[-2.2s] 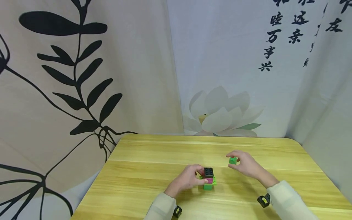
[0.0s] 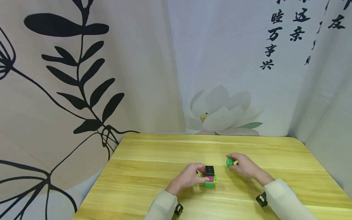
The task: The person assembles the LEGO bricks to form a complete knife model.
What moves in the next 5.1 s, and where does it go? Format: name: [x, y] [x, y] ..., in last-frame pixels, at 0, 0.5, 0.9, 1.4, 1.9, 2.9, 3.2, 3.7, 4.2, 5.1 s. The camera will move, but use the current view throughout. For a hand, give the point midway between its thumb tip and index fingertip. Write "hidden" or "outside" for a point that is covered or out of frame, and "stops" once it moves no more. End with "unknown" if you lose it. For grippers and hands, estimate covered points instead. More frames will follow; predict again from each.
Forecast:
green sloped LEGO brick: [230, 162] [224, 161] [221, 160] [214, 163] [210, 167] stops
right hand: [224, 161] [219, 160] [216, 158] [209, 162] [204, 166] stops

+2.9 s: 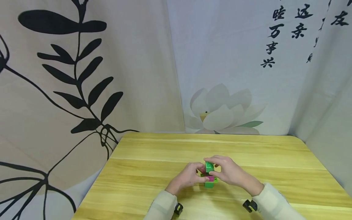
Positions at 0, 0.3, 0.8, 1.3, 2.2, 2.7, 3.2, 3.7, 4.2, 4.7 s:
green sloped LEGO brick: [210, 167] [210, 167] [210, 167] [210, 167] [210, 168] [209, 168] [209, 167] [209, 167] [209, 163] [208, 156]

